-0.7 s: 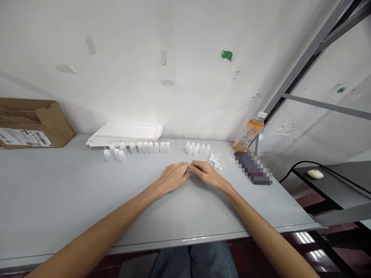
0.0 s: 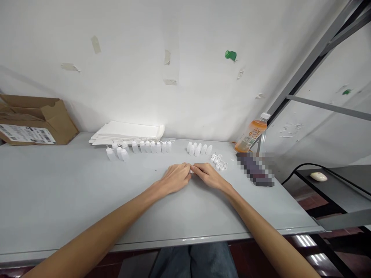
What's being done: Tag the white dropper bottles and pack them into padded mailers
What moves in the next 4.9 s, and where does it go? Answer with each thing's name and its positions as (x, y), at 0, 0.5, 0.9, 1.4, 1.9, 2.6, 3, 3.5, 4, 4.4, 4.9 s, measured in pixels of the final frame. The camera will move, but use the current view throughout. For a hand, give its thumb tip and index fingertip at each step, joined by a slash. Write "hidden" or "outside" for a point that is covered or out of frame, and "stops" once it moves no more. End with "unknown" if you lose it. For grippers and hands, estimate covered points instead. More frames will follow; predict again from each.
white dropper bottle: (190, 171) (190, 170) (190, 170) (181, 157) (183, 161) (189, 165) (190, 165) (190, 165) (191, 166) (190, 169) (190, 170)
left hand: (188, 172)/(187, 176) (188, 171)/(187, 176) (188, 171)/(187, 174) (190, 156)/(184, 164) (193, 159)/(186, 167) (195, 165)/(188, 172) (195, 165)/(189, 173) (196, 165)/(191, 174) (196, 165)/(189, 175) (196, 170)/(190, 177) (194, 172)/(189, 177)
right hand: (191, 166)/(200, 176) (191, 167)/(200, 176) (192, 165)/(199, 176) (188, 171)/(189, 171) (195, 161)/(196, 163) (202, 156)/(200, 157) (200, 161)/(198, 159) (200, 161)/(197, 159) (199, 162)/(196, 160) (199, 166)/(195, 165) (195, 168)/(196, 165)

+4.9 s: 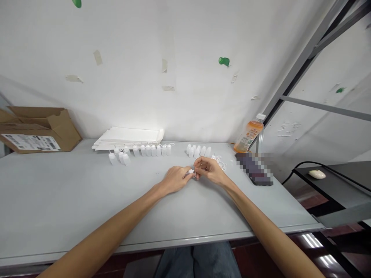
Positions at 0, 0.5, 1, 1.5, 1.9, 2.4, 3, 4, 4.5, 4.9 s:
white dropper bottle: (190, 172) (190, 169) (189, 167) (175, 161) (141, 159) (135, 162) (135, 164) (140, 162) (140, 163) (134, 161)
left hand: (194, 173)/(189, 179) (195, 170)/(190, 176) (193, 168)/(191, 173) (178, 165)/(177, 160) (147, 161)/(142, 157) (141, 164)/(135, 163) (140, 165)/(134, 171) (150, 164)/(141, 167) (145, 167)/(134, 176) (138, 164)/(129, 174)
right hand: (194, 169)/(195, 167) (197, 166)/(195, 167) (195, 164)/(194, 166) (206, 155)/(205, 145) (203, 157)/(200, 152) (202, 158)/(199, 158) (199, 163)/(199, 166) (199, 164)/(202, 171) (199, 165)/(202, 171) (201, 163)/(202, 167)

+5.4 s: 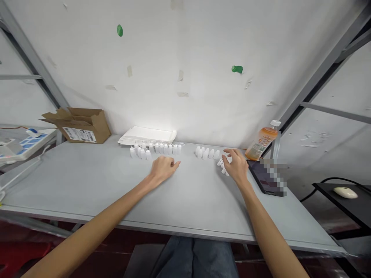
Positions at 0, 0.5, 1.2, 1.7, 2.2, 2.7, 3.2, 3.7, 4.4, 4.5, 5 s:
white dropper bottle: hidden (209, 153) (204, 158) (192, 162) (190, 165) (191, 167) stops
thin wire tag loop: hidden hidden hidden hidden (229, 160) (232, 155) (197, 164) (196, 163) (194, 166) stops
left hand: (178, 162)/(171, 170) (186, 164)/(181, 171) (190, 165)/(187, 168) (192, 165)/(193, 163) (192, 167)/(192, 165) (193, 169)/(193, 167) (193, 167)/(195, 164) (193, 168)/(195, 165) (192, 166)/(195, 171) (192, 167)/(195, 171) (190, 170)/(196, 161)
right hand: (224, 156)/(223, 152) (210, 152)/(209, 148) (207, 156)/(208, 157) (202, 156)/(201, 159) (231, 161)/(229, 161) (232, 154)/(231, 154) (198, 163)/(196, 164) (199, 163)/(195, 165) (194, 167)/(190, 167) stops

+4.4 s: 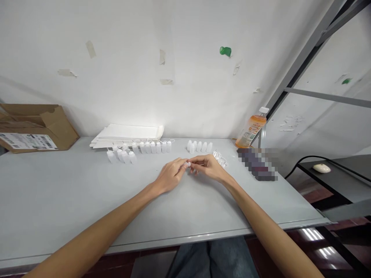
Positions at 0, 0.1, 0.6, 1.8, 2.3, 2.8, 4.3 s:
left hand: (187, 164)/(190, 168) (187, 165)/(190, 168) (184, 168)/(190, 158) (186, 166)/(191, 152) (187, 160)/(190, 157) (188, 163)/(191, 159) (186, 166)/(191, 163)
right hand: (189, 165)/(185, 165) (189, 165)/(185, 165) (188, 166)/(184, 165) (190, 162)/(185, 162) (191, 160)/(188, 158) (190, 161)/(188, 158) (191, 165)/(192, 165)

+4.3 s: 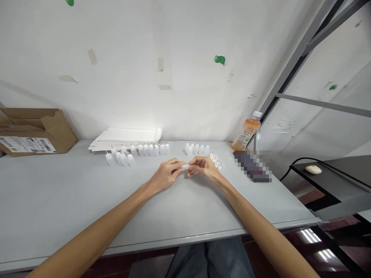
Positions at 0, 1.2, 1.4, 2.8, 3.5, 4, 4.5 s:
white dropper bottle: (183, 167) (182, 161) (179, 160) (185, 168) (188, 170) (186, 170) (185, 169)
small white bottle cap: hidden hidden hidden (211, 157) (193, 167) (190, 167) (190, 166)
left hand: (183, 168)/(188, 166) (183, 164)/(184, 158) (181, 160)/(183, 158) (189, 170)/(186, 168) (192, 173)/(188, 173) (190, 172)/(188, 172) (190, 170)/(186, 168)
right hand: (188, 167)/(189, 168) (190, 162)/(187, 157) (201, 153)/(199, 150) (213, 156)/(213, 158) (194, 164)/(194, 164) (192, 168)/(191, 166) (189, 162)/(198, 173)

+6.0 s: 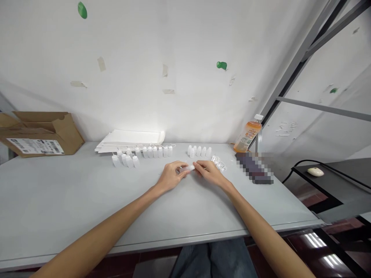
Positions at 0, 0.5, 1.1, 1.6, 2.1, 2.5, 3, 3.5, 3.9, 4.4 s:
left hand: (191, 171)/(189, 168) (191, 171)/(190, 168) (189, 171)/(190, 168) (189, 172)/(189, 169) (190, 169)/(190, 165) (192, 170)/(191, 166) (190, 167)/(194, 160) (189, 167)/(194, 161) (188, 169)/(195, 165) (188, 169)/(195, 165)
right hand: (193, 164)/(196, 173) (192, 164)/(198, 175) (191, 165)/(198, 175) (191, 168)/(195, 175) (197, 159)/(194, 166) (195, 162)/(192, 162) (199, 160)/(195, 159) (198, 160)/(194, 161) (197, 164)/(193, 166) (196, 164)/(193, 166)

